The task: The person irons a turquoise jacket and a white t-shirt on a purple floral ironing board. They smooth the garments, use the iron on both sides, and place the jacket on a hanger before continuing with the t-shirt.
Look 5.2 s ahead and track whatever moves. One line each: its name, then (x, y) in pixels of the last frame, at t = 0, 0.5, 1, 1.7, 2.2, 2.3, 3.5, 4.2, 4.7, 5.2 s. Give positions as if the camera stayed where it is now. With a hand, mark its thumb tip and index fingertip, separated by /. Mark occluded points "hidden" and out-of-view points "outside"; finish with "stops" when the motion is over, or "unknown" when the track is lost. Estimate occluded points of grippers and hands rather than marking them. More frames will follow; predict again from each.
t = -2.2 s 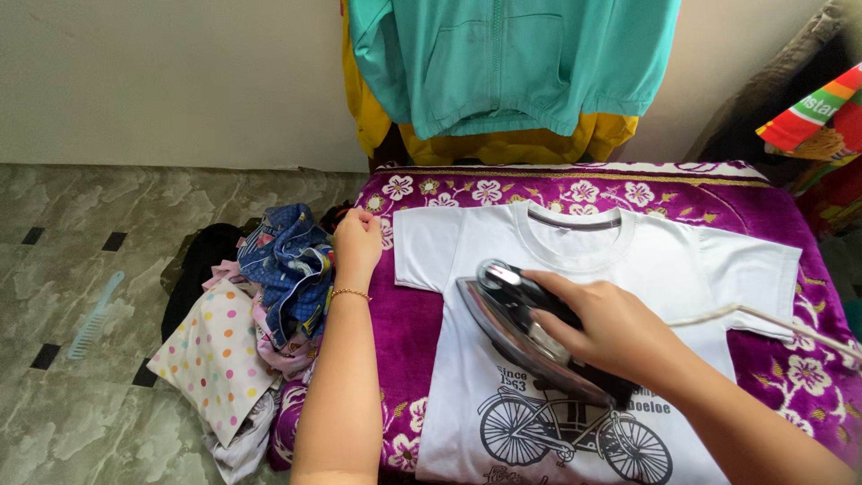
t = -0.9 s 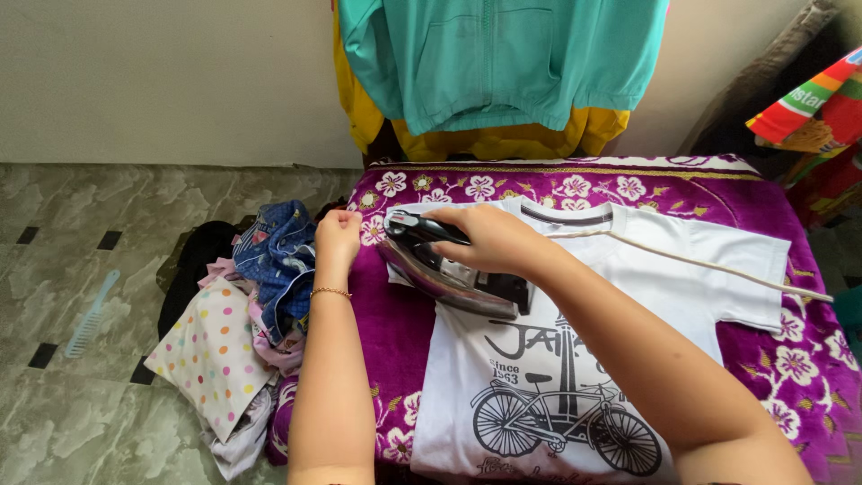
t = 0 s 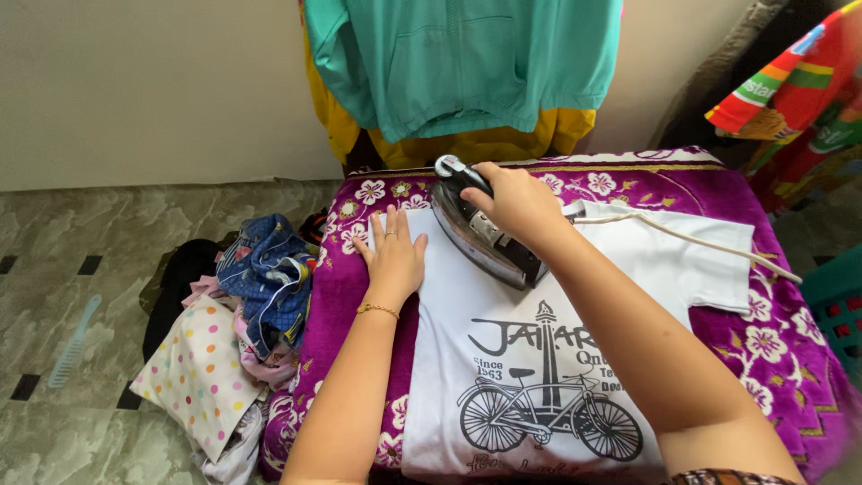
black and silver clothes iron: (485, 229) (608, 398) (514, 262) (510, 367) (531, 392) (576, 401) (624, 329) (697, 386) (670, 310) (666, 310)
left hand: (423, 239)/(400, 213) (418, 291)/(392, 290) (416, 376)/(405, 388) (404, 409)/(393, 424) (403, 409)/(392, 425) (405, 409)/(394, 424) (467, 322)/(441, 284) (511, 283)/(483, 240) unknown
right hand: (463, 193)/(475, 177) (596, 381)/(594, 324) (494, 232)/(504, 212) (509, 366)/(494, 320) (545, 400)/(514, 350) (592, 426)/(558, 373) (618, 316)/(630, 292) (705, 386)/(705, 338) (676, 286)/(682, 254) (668, 281)/(678, 249)

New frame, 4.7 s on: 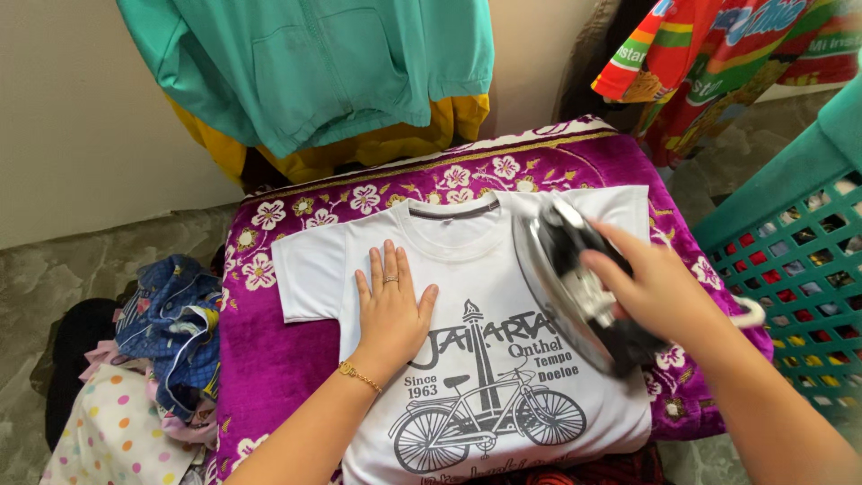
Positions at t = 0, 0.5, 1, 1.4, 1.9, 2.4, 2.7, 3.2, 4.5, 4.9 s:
black and silver clothes iron: (582, 286) (580, 290) (589, 252) (588, 268) (565, 240) (601, 335) (688, 332) (789, 336) (770, 310) (663, 184)
right hand: (582, 263)/(584, 228) (573, 261)/(579, 225) (583, 213)/(586, 194) (577, 230)/(584, 204) (551, 198)/(552, 177) (593, 310)/(597, 265) (674, 307)/(688, 274) (788, 334)/(818, 288) (718, 308)/(728, 261) (630, 147)/(631, 132)

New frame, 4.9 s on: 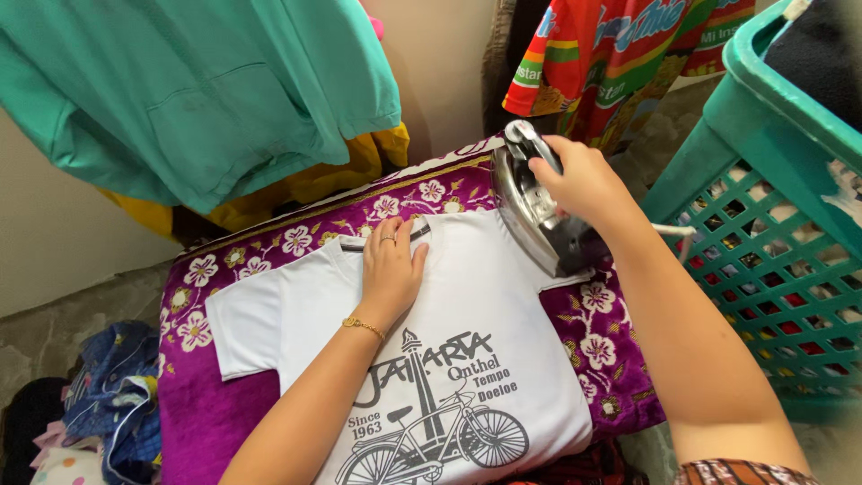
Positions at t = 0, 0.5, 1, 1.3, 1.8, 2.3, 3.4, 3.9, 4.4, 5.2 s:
black and silver clothes iron: (543, 205) (595, 316) (540, 222) (613, 299) (577, 128) (528, 129) (530, 121) stops
white t-shirt with bicycle print: (418, 364) (418, 364) (418, 364) (418, 364) (418, 364) (418, 364) (420, 401) (335, 302) (344, 289) (322, 306)
left hand: (425, 245)/(410, 219) (423, 246)/(407, 220) (422, 246)/(406, 218) (425, 246)/(407, 218) (365, 295)/(335, 261) (313, 349)/(274, 324) (273, 407)/(296, 382) (204, 283)/(204, 260) (244, 284)/(224, 275) (272, 439)/(244, 424)
right hand: (532, 164)/(534, 148) (593, 289)/(602, 253) (531, 186)/(535, 157) (619, 274)/(625, 240) (602, 128)/(615, 105) (551, 140)/(554, 139) (539, 318)/(521, 307) (405, 175)/(404, 175) (418, 202)/(430, 179) (493, 349)/(486, 311)

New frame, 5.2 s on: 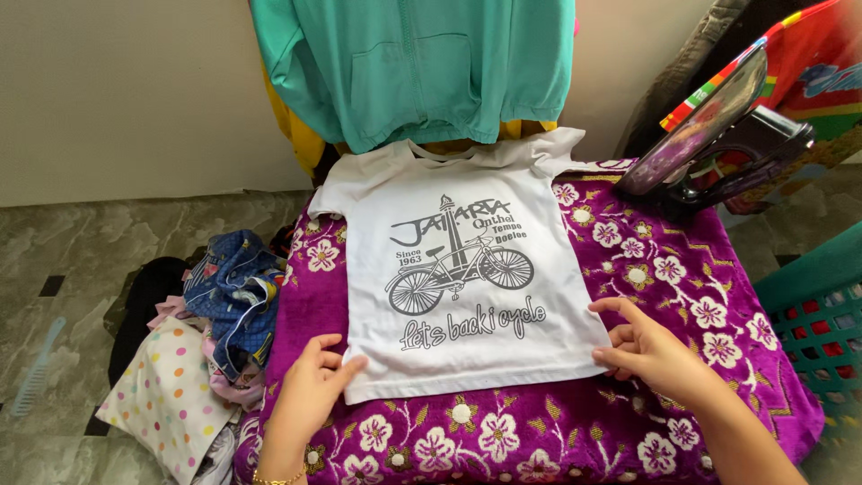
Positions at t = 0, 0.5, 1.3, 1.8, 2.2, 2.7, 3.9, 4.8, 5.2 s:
black and silver clothes iron: (711, 139) (711, 139) (697, 135) (522, 316) (505, 232) (550, 309) (583, 348) (551, 234) (566, 269)
left hand: (359, 363)/(335, 342) (350, 392)/(333, 366) (353, 224)/(339, 237) (382, 234)/(362, 221) (397, 247)/(368, 222) (393, 250)/(362, 224) (546, 186)/(567, 191) (506, 127)/(507, 108) (376, 220)/(333, 219)
right hand: (592, 353)/(590, 316) (597, 371)/(598, 364) (711, 150)/(712, 159) (511, 305)/(505, 254) (476, 199)/(486, 173) (538, 276)/(545, 250) (578, 348)/(570, 302) (535, 194)/(539, 176) (549, 221)/(562, 192)

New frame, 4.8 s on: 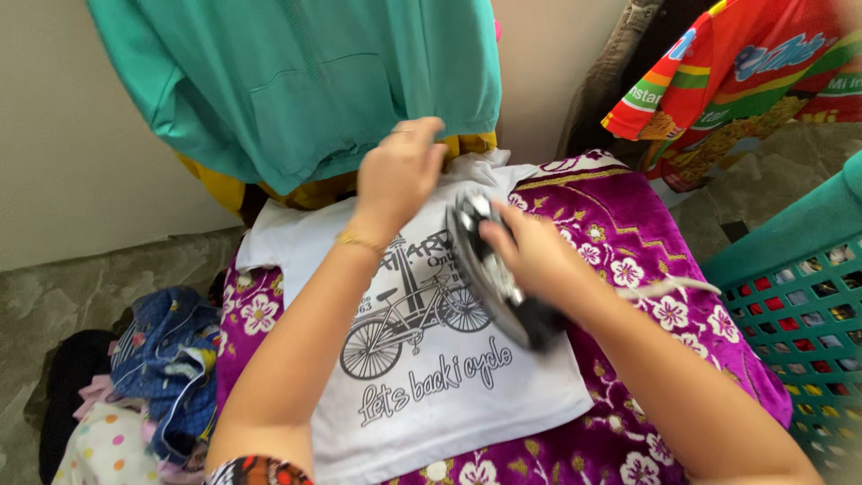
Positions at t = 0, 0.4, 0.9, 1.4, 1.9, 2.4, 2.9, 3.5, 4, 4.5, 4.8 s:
black and silver clothes iron: (501, 269) (521, 308) (505, 313) (489, 346) (450, 378) (379, 356) (394, 430) (518, 395) (377, 434) (456, 402) (383, 328)
left hand: (439, 150)/(436, 130) (319, 262)/(271, 268) (318, 295)/(290, 293) (308, 383)/(303, 382) (317, 457)/(305, 432) (316, 457)/(295, 438) (271, 457)/(258, 445) (261, 400)/(261, 404) (253, 399)/(255, 406) (268, 404)/(261, 407) (349, 413)/(289, 392)
right hand: (479, 224)/(481, 200) (496, 256)/(507, 218) (490, 274)/(488, 241) (466, 321)/(453, 277) (429, 386)/(418, 331) (341, 361)/(331, 312) (373, 480)/(348, 410) (522, 431)/(486, 367) outside/(331, 420) (444, 438)/(412, 373) (356, 334)/(348, 288)

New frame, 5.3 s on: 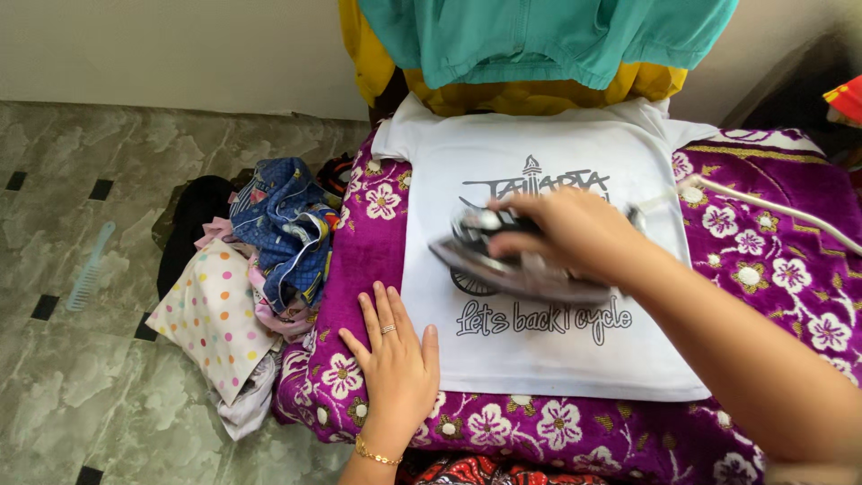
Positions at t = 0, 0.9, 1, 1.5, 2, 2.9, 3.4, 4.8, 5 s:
black and silver clothes iron: (523, 256) (538, 195) (561, 243) (620, 369) (516, 357) (536, 257) (558, 301) (663, 354) (641, 302)
left hand: (431, 330)/(387, 291) (424, 335)/(383, 294) (421, 336)/(381, 293) (383, 313)/(367, 287) (358, 291)/(363, 275) (382, 305)/(361, 276) (391, 304)/(366, 276) (491, 221)/(461, 180) unknown
right hand: (496, 253)/(493, 207) (501, 172)/(513, 135) (532, 233)/(535, 190) (612, 411)/(591, 334) (492, 405)/(472, 328) (501, 261)/(552, 235) (531, 314)/(570, 281) (659, 324)/(628, 275) (639, 262)/(636, 223)

